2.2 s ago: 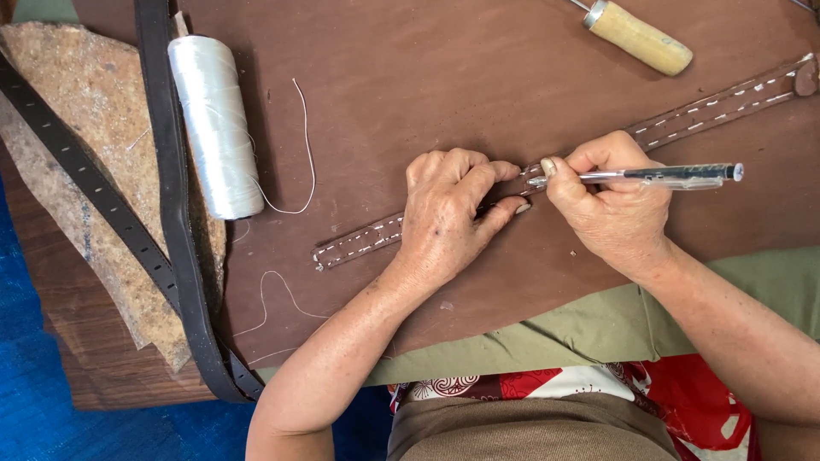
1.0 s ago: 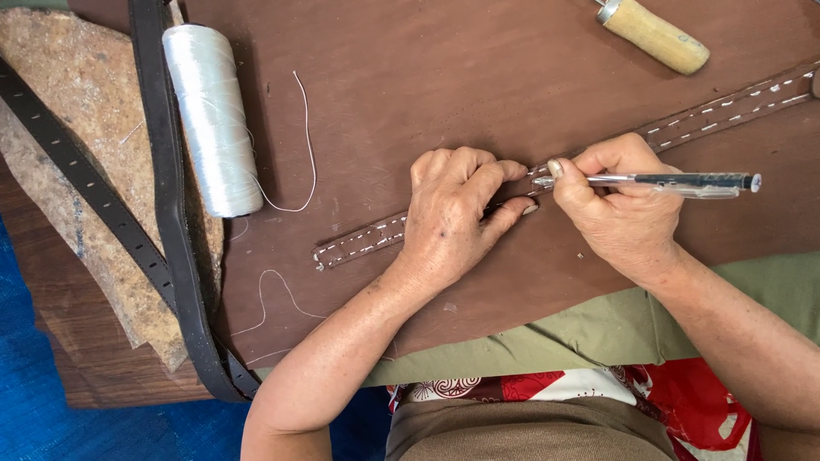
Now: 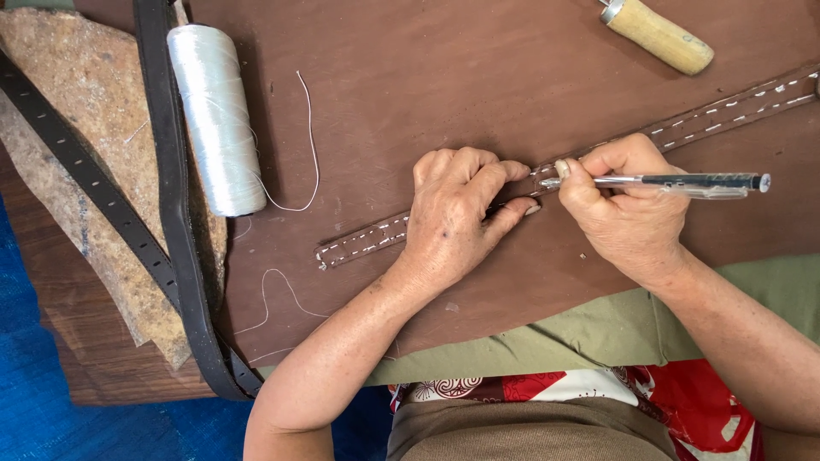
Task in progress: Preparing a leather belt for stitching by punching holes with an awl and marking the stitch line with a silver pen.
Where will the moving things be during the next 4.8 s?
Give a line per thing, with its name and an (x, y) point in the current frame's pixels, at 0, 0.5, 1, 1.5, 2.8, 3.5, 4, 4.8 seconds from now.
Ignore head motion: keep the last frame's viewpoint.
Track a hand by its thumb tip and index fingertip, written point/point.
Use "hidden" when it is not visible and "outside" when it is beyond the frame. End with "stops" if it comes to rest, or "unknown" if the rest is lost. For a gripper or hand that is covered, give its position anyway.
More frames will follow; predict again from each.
silver marking pen: (655, 183) (655, 182) (651, 183) (650, 182) (655, 181) (659, 181) (656, 182) (744, 146)
right hand: (571, 155)/(588, 181) (570, 156)/(585, 182) (564, 158)/(583, 179) (565, 159)/(584, 182) (568, 155)/(584, 181) (571, 154)/(587, 177) (571, 155)/(589, 180) (633, 143)/(646, 142)

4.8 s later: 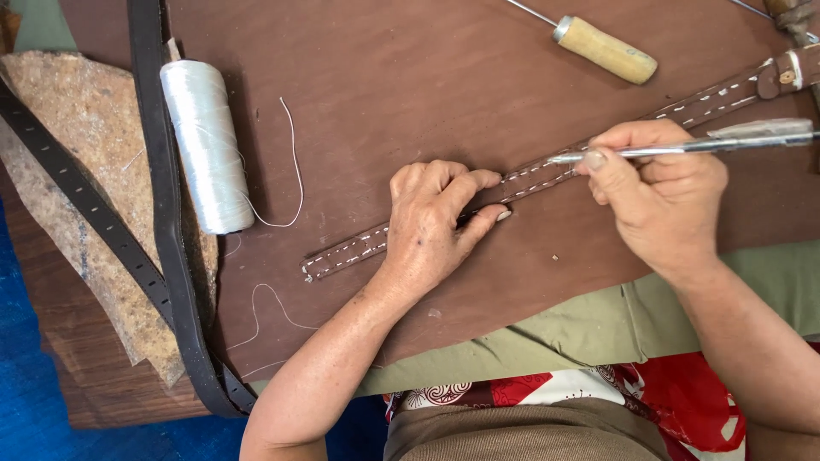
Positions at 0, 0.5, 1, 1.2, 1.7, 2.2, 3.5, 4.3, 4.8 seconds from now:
silver marking pen: (682, 147) (652, 169) (644, 176) stops
right hand: (586, 150)/(597, 148) (569, 157)/(583, 176) (561, 159)/(574, 179) (556, 159)/(572, 181) (552, 159)/(567, 180) (553, 159)/(566, 180) (555, 163)/(572, 183) stops

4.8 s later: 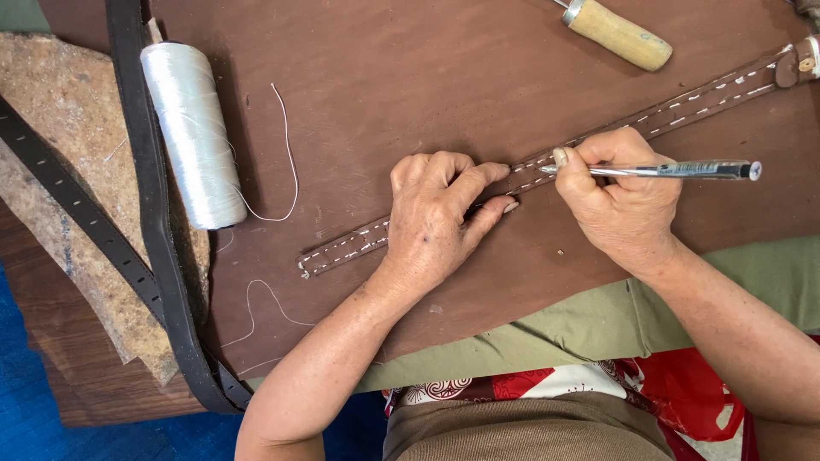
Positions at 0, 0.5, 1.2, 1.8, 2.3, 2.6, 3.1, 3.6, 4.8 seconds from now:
silver marking pen: (651, 170) (653, 172) (654, 173) (661, 170) (708, 138) (696, 144) (691, 148) (689, 163) (651, 168)
left hand: (509, 199)/(501, 169) (509, 199)/(500, 169) (509, 199)/(501, 171) (509, 200)/(501, 170) (523, 199)/(512, 165) (552, 186)/(547, 154) (547, 174)/(539, 157) (516, 166)/(526, 140) (519, 181)/(527, 155)
right hand: (565, 147)/(582, 170) (570, 149)/(584, 175) (569, 152)/(584, 174) (575, 146)/(588, 171) (611, 125)/(630, 152) (604, 129)/(622, 155) (599, 131)/(615, 156) (595, 138)/(612, 162) (561, 147)/(579, 165)

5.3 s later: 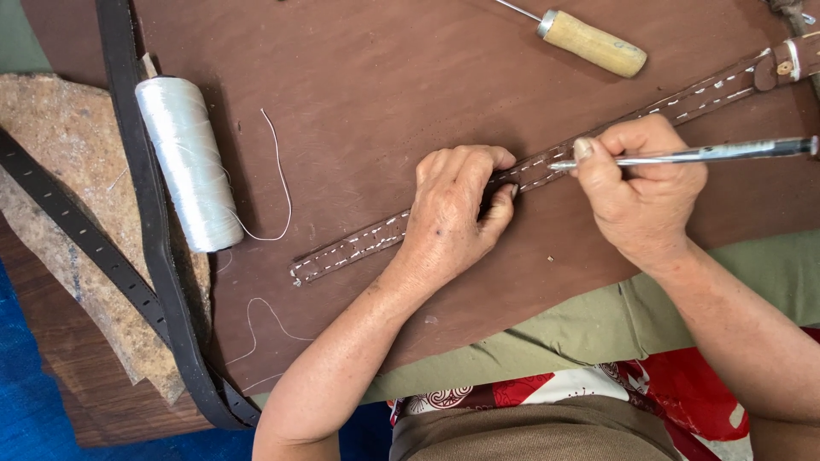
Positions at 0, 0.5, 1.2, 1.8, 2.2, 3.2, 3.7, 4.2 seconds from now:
silver marking pen: (683, 156) (679, 155) (666, 157) stops
left hand: (505, 190)/(511, 167) (527, 193)/(522, 160) stops

